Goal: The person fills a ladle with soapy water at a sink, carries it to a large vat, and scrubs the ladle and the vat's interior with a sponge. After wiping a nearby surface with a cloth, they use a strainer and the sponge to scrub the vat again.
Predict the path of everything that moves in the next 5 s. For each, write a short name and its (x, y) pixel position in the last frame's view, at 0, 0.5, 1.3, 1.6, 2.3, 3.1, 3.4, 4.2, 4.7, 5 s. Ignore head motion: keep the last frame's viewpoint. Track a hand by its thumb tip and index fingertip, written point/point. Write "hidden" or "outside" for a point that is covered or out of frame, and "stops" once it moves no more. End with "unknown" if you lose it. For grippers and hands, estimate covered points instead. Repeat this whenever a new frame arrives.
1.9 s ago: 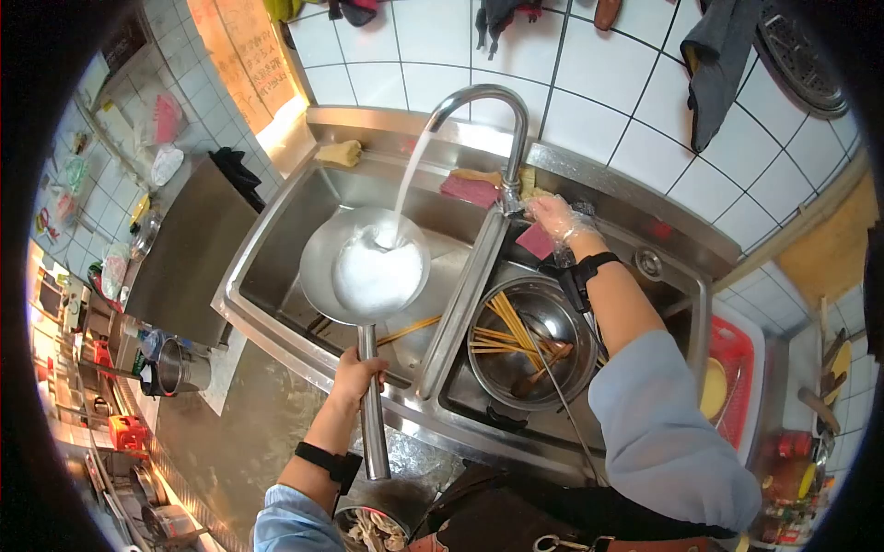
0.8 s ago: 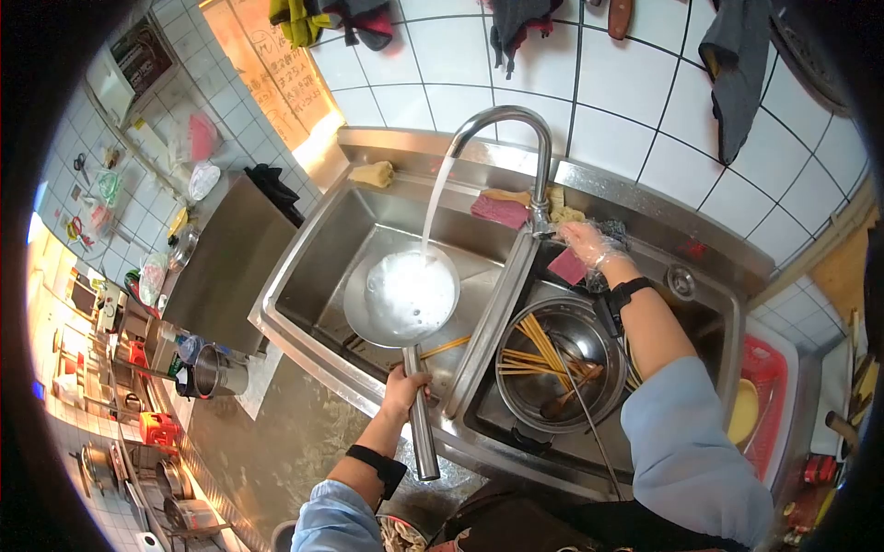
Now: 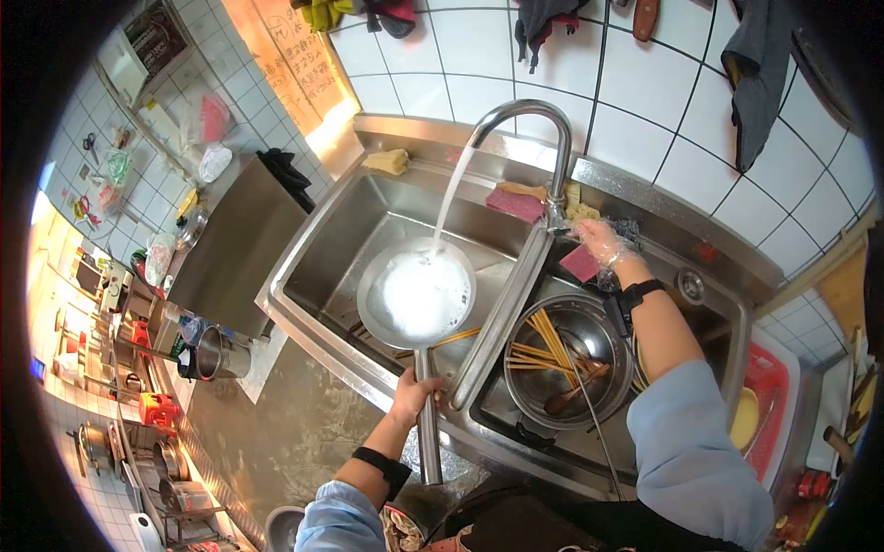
large steel ladle: (417, 295) (417, 309) (427, 281) (429, 285) (425, 286) (426, 287) (426, 288) (388, 374) (348, 525) outside
pink scouring sponge: (580, 262) (579, 263) (601, 278) (588, 268) (575, 264) (571, 257) (563, 241) (533, 412) (435, 521) outside
chrome faucet lever: (566, 229) (566, 229) (566, 229) (566, 229) (566, 229) (568, 230) (567, 220) (550, 246) hidden hidden
left hand: (441, 380)/(434, 376) (440, 395)/(435, 392) (445, 374)/(436, 368) (446, 375)/(437, 370) (443, 377)/(436, 370) (444, 377)/(436, 372) (444, 382)/(437, 375) (411, 495)/(402, 478) outside outside
right hand: (575, 226)/(572, 229) (575, 227)/(572, 224) (604, 243)/(604, 238) (593, 232)/(596, 223) (582, 231)/(585, 230) (578, 229)/(576, 229) (575, 213)/(570, 223) (510, 382)/(508, 387) (394, 507)/(401, 502) outside

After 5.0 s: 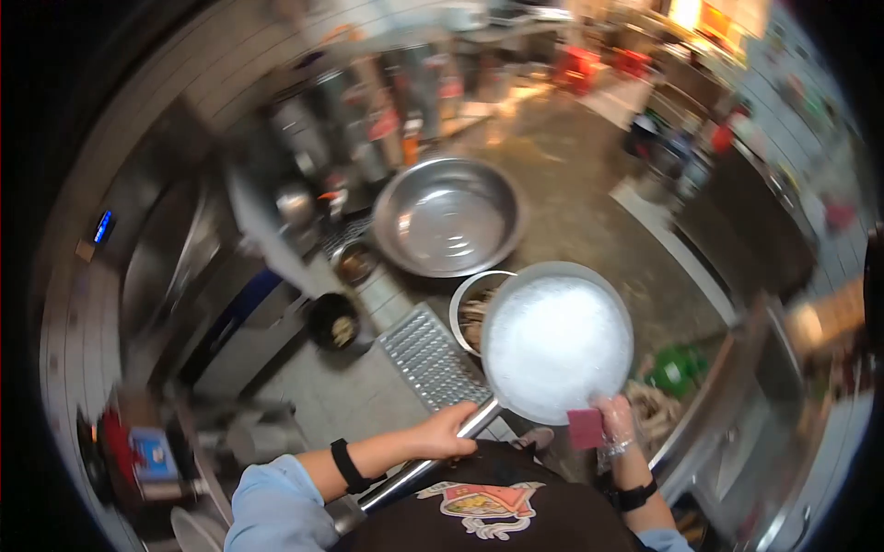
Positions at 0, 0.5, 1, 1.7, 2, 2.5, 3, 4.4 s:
large steel ladle: (557, 344) (332, 330) (226, 310) (161, 286) (149, 274) (148, 246) (151, 245) (171, 267)
pink scouring sponge: (586, 428) (420, 380) (286, 319) (212, 275) (197, 246) (185, 226) (184, 213) (171, 226)
left hand: (476, 444)/(476, 424) (332, 440)/(327, 429) (251, 402)/(250, 395) (170, 343)/(171, 341) (155, 315)/(161, 312) (152, 278)/(155, 276) (161, 273)/(160, 275) (191, 270)/(195, 277)
right hand: (590, 402)/(585, 394) (409, 353)/(410, 350) (273, 299)/(284, 303) (200, 267)/(210, 265) (190, 249)/(196, 248) (181, 225)/(185, 223) (176, 207)/(181, 208) (166, 220)/(173, 219)

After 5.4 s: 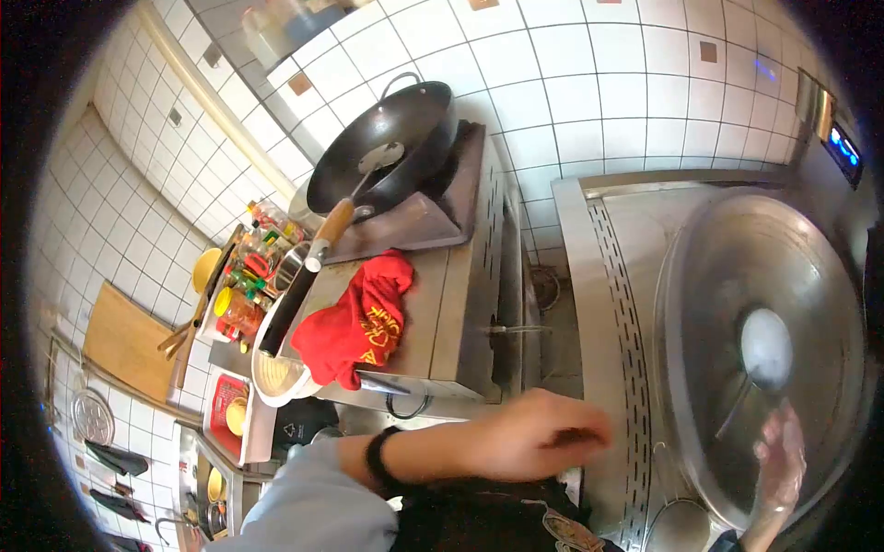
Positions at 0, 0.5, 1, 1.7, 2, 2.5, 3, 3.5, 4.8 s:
red cloth with gold print: (359, 324) (366, 308) (408, 369) (436, 481) (390, 427) (363, 331) (361, 318) (370, 325) (370, 325)
metal spatula with wooden handle: (351, 197) (351, 197) (351, 197) (351, 197) (351, 197) (351, 197) (335, 215) (324, 216) hidden
left hand: (590, 453)/(602, 442) (346, 330)/(334, 297) (348, 318)/(408, 315) (373, 452)/(406, 426) (342, 417)/(368, 387) (263, 343)/(271, 303) (246, 329)/(248, 321) (269, 362)/(267, 343) (629, 470)/(638, 465)
right hand: (794, 428)/(788, 406) (766, 445)/(764, 416) (543, 448)/(558, 376) (523, 493)/(540, 481) (472, 435)/(481, 400) (385, 376)/(387, 303) (368, 384)/(366, 340) (450, 389)/(453, 371) outside

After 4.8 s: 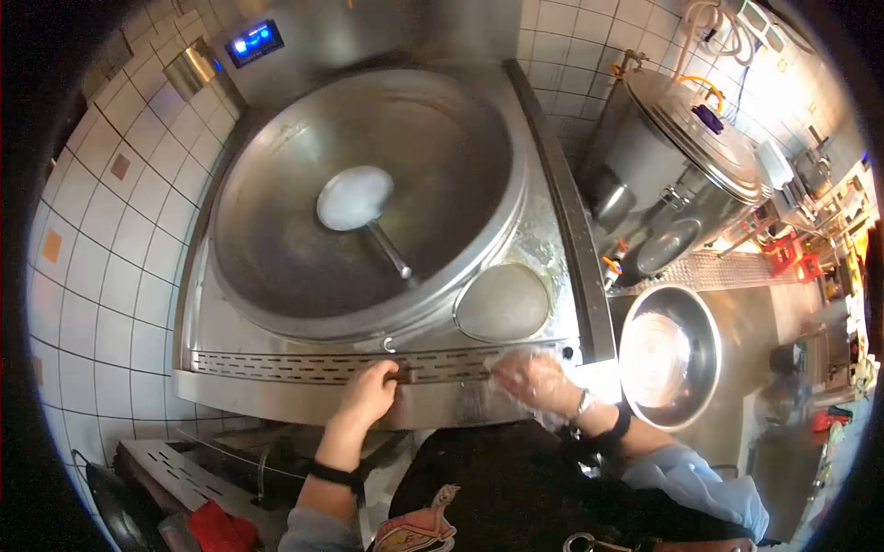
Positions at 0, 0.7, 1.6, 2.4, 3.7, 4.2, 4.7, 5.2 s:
wire mesh strainer: (503, 304) (506, 305) (419, 173) (355, 202) (356, 197) (358, 193) (363, 186) (358, 195)
left hand: (393, 381)/(393, 369) (425, 359)/(424, 344) (376, 270)/(385, 263) (335, 254)/(331, 246) (333, 257)/(328, 249) (330, 246)/(325, 238) (326, 235)/(325, 234) (331, 255)/(323, 248)
right hand: (498, 383)/(495, 368) (503, 373)/(498, 356) (501, 371)/(497, 356) (481, 334)/(481, 321) (485, 311)/(481, 292) stops

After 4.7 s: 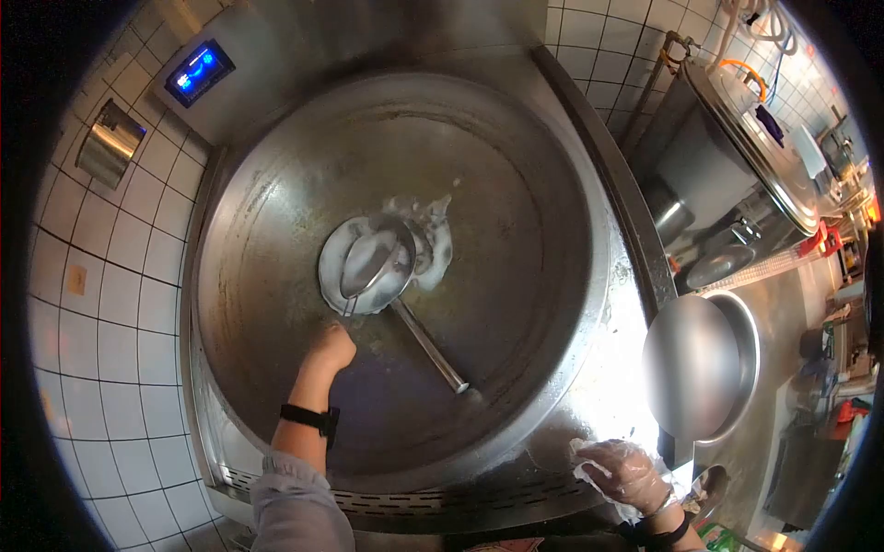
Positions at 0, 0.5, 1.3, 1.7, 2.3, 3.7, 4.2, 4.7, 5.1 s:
pink scouring sponge: hidden hidden hidden hidden hidden hidden (304, 316) (368, 369) (398, 406)
wire mesh strainer: (376, 262) (370, 266) (364, 277) (360, 281) (348, 256) (255, 304) (291, 304) (384, 347) (443, 388)
left hand: (342, 341)/(339, 331) (353, 350)/(340, 338) (347, 350)/(337, 337) (343, 345)/(333, 338) (334, 340)/(340, 345) (276, 356)/(278, 351) (334, 378)/(332, 357) (416, 453)/(424, 419) (456, 507)/(464, 468)
right hand: (588, 469)/(584, 444) (585, 470)/(580, 444) (588, 469)/(583, 452) (592, 477)/(585, 459) (596, 479)/(589, 466) (390, 280)/(392, 272) (335, 319)/(320, 310) (393, 370)/(371, 357) (438, 402)/(392, 392)

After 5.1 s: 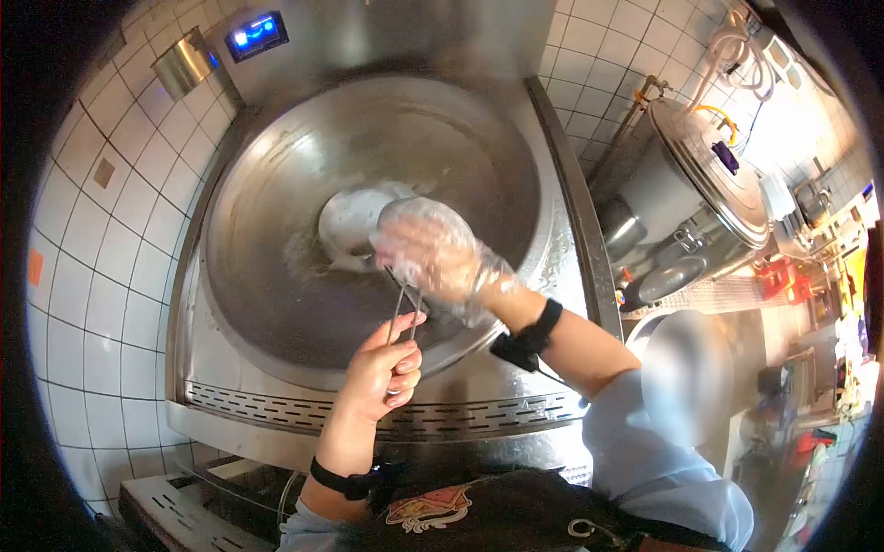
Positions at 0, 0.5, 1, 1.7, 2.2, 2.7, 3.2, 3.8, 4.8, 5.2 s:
pink scouring sponge: (388, 253) (425, 195) (403, 240) (420, 192) (376, 253) (372, 221) (408, 169) (358, 236) (361, 243) (375, 176)
wire mesh strainer: (421, 239) (452, 251) (455, 235) (403, 233) (375, 215) (387, 228) (422, 236) (408, 232) (372, 213) (375, 216)
left hand: (413, 344)/(423, 319) (426, 379)/(437, 347) (426, 385)/(437, 349) (392, 371)/(399, 334) (371, 345)/(379, 309) (377, 348)/(390, 324) (401, 367)/(411, 344) (388, 363)/(398, 340) (357, 341)/(372, 321) (384, 357)/(391, 341)
right hand: (412, 269)/(384, 250) (425, 213)/(415, 195) (416, 279)/(394, 249) (430, 213)/(425, 178) (401, 278)/(385, 244) (399, 242)/(375, 226) (420, 196)/(396, 176) (395, 250)/(359, 241) (383, 265)/(368, 238) (390, 200)/(375, 161)

